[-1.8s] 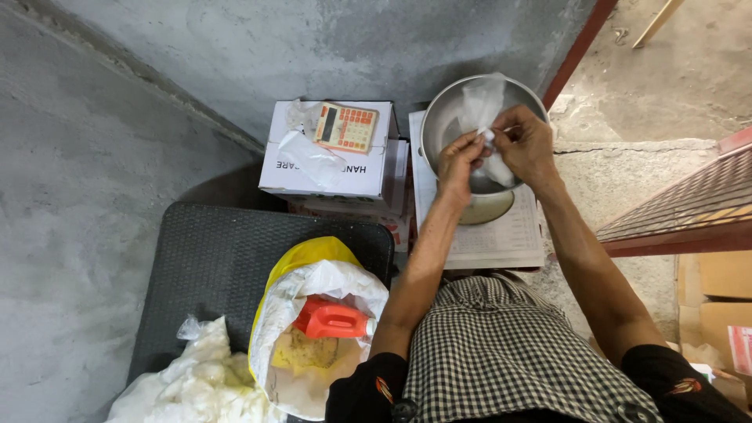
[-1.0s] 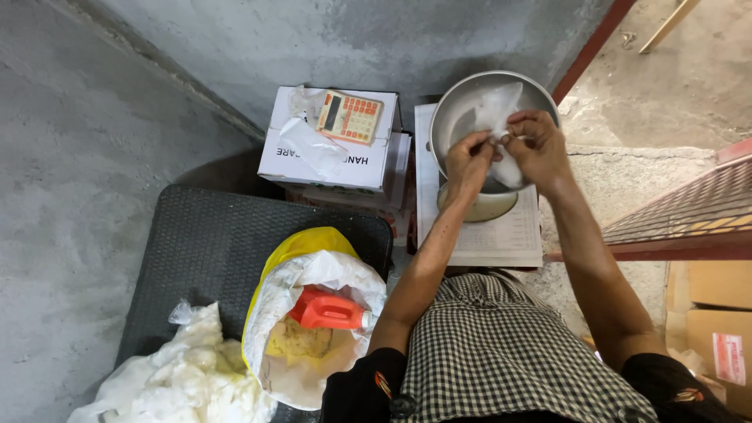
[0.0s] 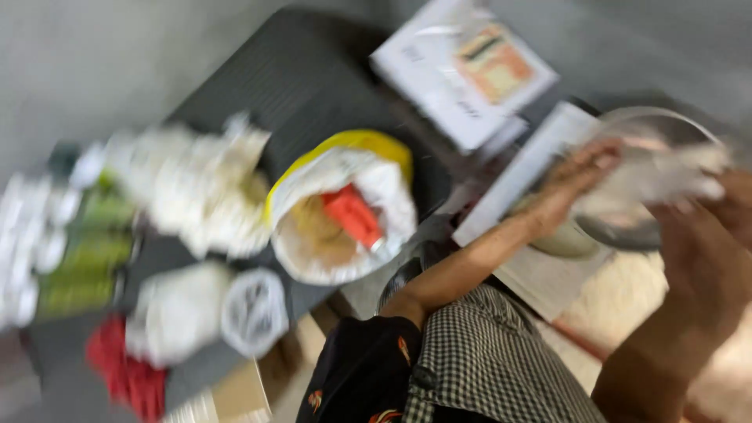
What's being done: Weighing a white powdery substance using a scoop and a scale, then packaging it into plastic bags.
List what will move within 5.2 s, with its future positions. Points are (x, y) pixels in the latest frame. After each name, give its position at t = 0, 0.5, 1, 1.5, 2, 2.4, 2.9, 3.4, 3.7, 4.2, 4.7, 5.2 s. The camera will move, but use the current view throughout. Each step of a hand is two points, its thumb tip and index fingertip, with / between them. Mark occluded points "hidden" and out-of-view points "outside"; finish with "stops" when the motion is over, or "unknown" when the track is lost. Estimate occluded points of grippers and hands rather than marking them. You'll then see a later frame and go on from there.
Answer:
small knotted bag of white powder: (646, 182) (436, 181) (259, 217) (124, 209) (154, 192) (174, 206) stops
yellow and white sack: (342, 208) (342, 208) (342, 208) (342, 208) (342, 208) (342, 208) (336, 198) (354, 179) stops
red jug scoop: (354, 219) (354, 219) (354, 219) (354, 219) (354, 219) (354, 219) (354, 219) (354, 219) (354, 219) (344, 180) (334, 187) (350, 192)
left hand: (597, 172)/(609, 159) (411, 188)/(433, 179) (219, 234)/(234, 216) (80, 239)/(50, 231) (135, 211)/(84, 203) (154, 235)/(113, 231) (295, 252)/(261, 241) (318, 241)/(285, 230) (307, 244)/(273, 236) (308, 247)/(277, 236) stops
right hand: (685, 208)/(705, 192) (444, 190)/(441, 171) (228, 226)/(211, 190) (102, 204)/(86, 204) (154, 214)/(140, 195) (222, 152)/(214, 120) (369, 203)/(375, 178) (399, 183)/(396, 155) (392, 189)/(385, 173) (356, 191)/(353, 187) (347, 193)/(337, 191) (359, 191)/(347, 188)

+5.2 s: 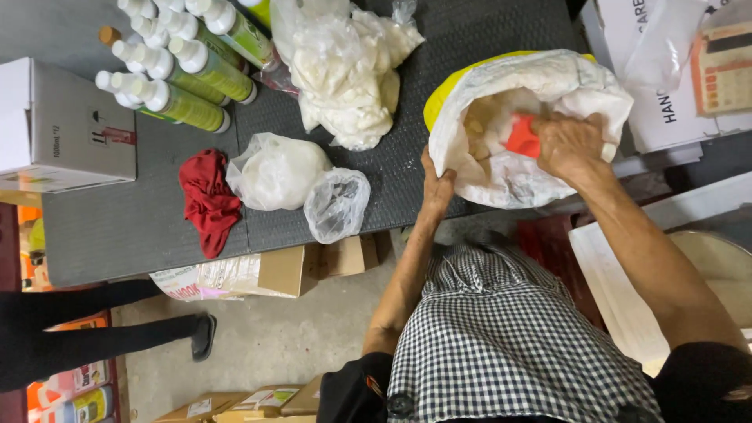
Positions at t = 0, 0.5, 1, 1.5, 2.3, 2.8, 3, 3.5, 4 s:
yellow and white sack: (529, 127) (535, 124) (542, 143) (563, 151) (546, 154) (536, 135) (534, 127) (523, 136) (523, 136)
red jug scoop: (525, 136) (493, 138) (496, 150) (504, 150) (516, 151) (502, 163) stops
clear plastic bag with rolled rim: (336, 204) (336, 204) (336, 204) (336, 204) (336, 204) (336, 204) (336, 204) (322, 186) (336, 164)
left hand: (451, 172)/(429, 143) (451, 176)/(432, 141) (435, 95)/(433, 90) (461, 110)/(461, 108) (443, 99)/(443, 97) (459, 146)/(461, 144) (461, 169)/(461, 128) (366, 180)/(346, 170) (336, 178)/(330, 160)
right hand: (543, 140)/(531, 130) (511, 154)/(506, 142) (510, 160)/(505, 142) (511, 160)/(512, 158) (518, 162)/(525, 147) (518, 152)/(525, 154) (498, 147)/(505, 110) (479, 193)/(469, 180) (374, 207)/(367, 197)

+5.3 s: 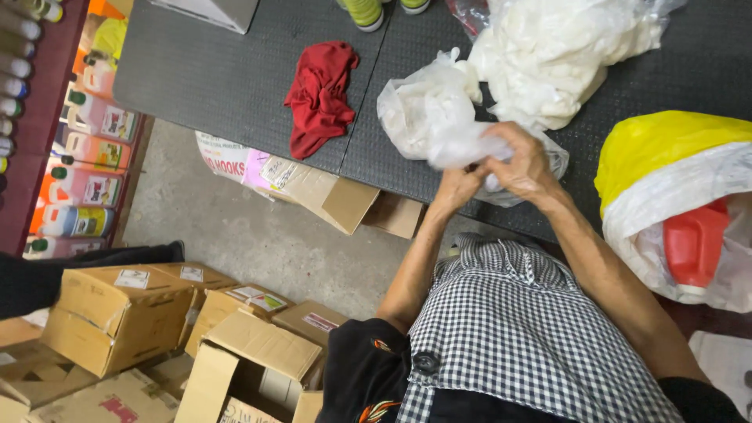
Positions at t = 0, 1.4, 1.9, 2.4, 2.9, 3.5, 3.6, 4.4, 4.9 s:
clear plastic bag with rolled rim: (529, 170) (529, 170) (529, 170) (529, 170) (529, 170) (441, 162) stops
thin translucent plastic bag: (465, 145) (457, 110) (463, 100) (478, 89) (617, 93) (591, 114) (585, 125) (584, 151) (547, 163)
left hand: (483, 162)/(489, 157) (455, 140)/(448, 120) (400, 123)/(388, 117) (424, 146)/(424, 133) (437, 125)/(427, 100) (469, 141)/(464, 117) (520, 139)/(510, 113) (556, 178)/(568, 116) (519, 223)/(526, 189)
right hand: (486, 158)/(492, 124) (468, 112)/(469, 96) (472, 107)/(474, 87) (494, 90)/(485, 82) (619, 104)/(608, 88) (618, 142)/(621, 116) (615, 149)/(619, 127) (641, 148)/(647, 138) (557, 210)/(575, 191)

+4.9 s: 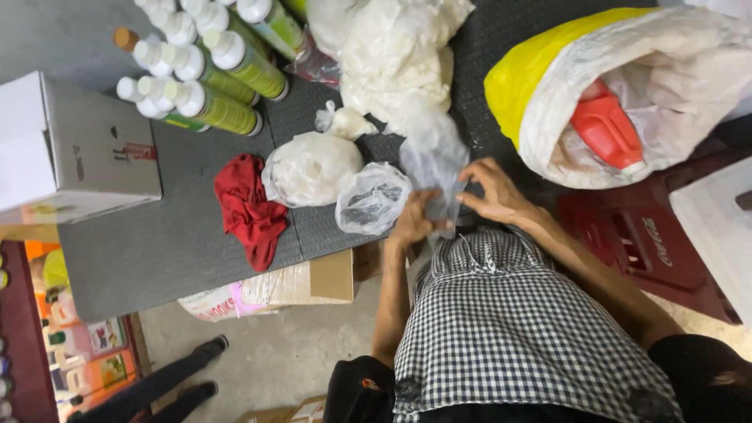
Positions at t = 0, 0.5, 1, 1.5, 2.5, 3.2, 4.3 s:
thin translucent plastic bag: (434, 165) (451, 192) (509, 181) (577, 186) (711, 207) outside outside
left hand: (448, 221)/(437, 191) (432, 169)/(437, 177) (475, 171)/(478, 172) (547, 167)/(554, 166) (647, 173)/(644, 170) (697, 194)/(736, 172) outside
right hand: (462, 197)/(464, 175) (459, 197)/(462, 180) (532, 148)/(524, 144) (639, 177)/(624, 173) outside outside outside

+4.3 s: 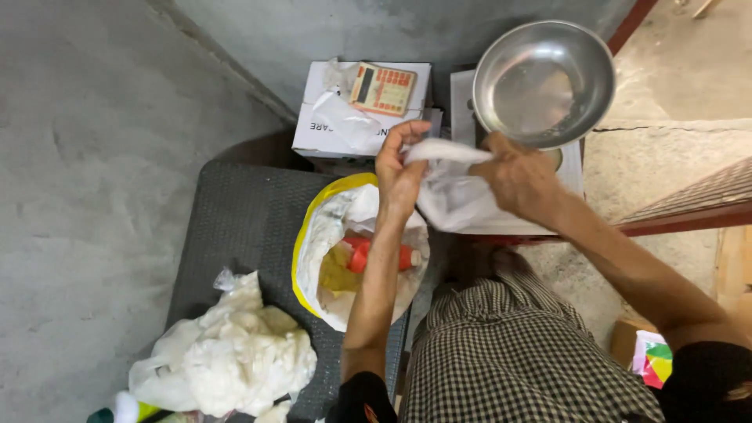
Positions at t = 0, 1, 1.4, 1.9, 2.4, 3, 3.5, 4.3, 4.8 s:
yellow and white sack: (358, 250) (358, 250) (358, 250) (358, 250) (358, 250) (333, 264) (341, 260) (336, 281) (336, 281)
red jug scoop: (374, 255) (374, 255) (374, 255) (374, 255) (374, 255) (345, 266) (371, 253) (581, 144) (568, 130)
thin translucent plastic bag: (452, 182) (543, 98) (555, 97) (548, 91) (494, 114) (501, 114) (507, 114) (510, 139) (512, 140)
left hand: (428, 155)/(424, 130) (497, 103)/(498, 88) (523, 104)/(522, 99) (524, 108)/(522, 102) (466, 161)/(441, 125) (293, 306)/(275, 298) (294, 284)/(278, 274) (484, 144)/(471, 122) (492, 131)/(474, 126)
right hand: (486, 176)/(475, 166) (577, 101)/(562, 85) (576, 117)/(563, 102) (570, 102)/(558, 102) (496, 125)/(486, 125) (354, 275)/(352, 264) (385, 259)/(393, 248) (609, 160)/(627, 148) (579, 135)/(590, 122)

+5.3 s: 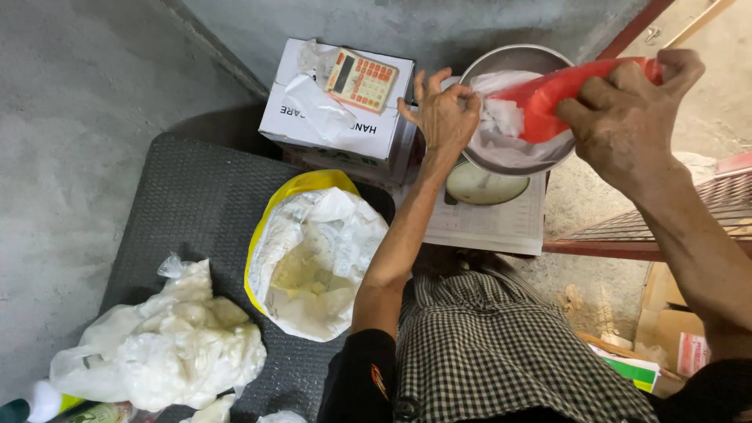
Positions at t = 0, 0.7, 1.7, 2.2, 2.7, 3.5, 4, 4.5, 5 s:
red jug scoop: (558, 100) (545, 68) (545, 43) (540, 73) (562, 80) (598, 61) (600, 76) (497, 139) (421, 186)
thin translucent plastic bag: (505, 120) (505, 112) (532, 118) (506, 113) (512, 115) (491, 95) (491, 95) (491, 95) hidden
left hand: (476, 98)/(471, 97) (473, 105)/(469, 99) (513, 105)/(501, 54) (462, 89)/(452, 83) (471, 68)/(466, 64) (514, 90)/(529, 51) (585, 106)/(589, 81) (551, 108)/(573, 80) (267, 271)/(214, 256)
right hand: (589, 113)/(573, 110) (549, 87)/(543, 92) (586, 32)/(610, 16) (565, 72)/(567, 76) (581, 91)/(581, 88) (650, 61)/(621, 74) (626, 111)/(615, 113) unknown

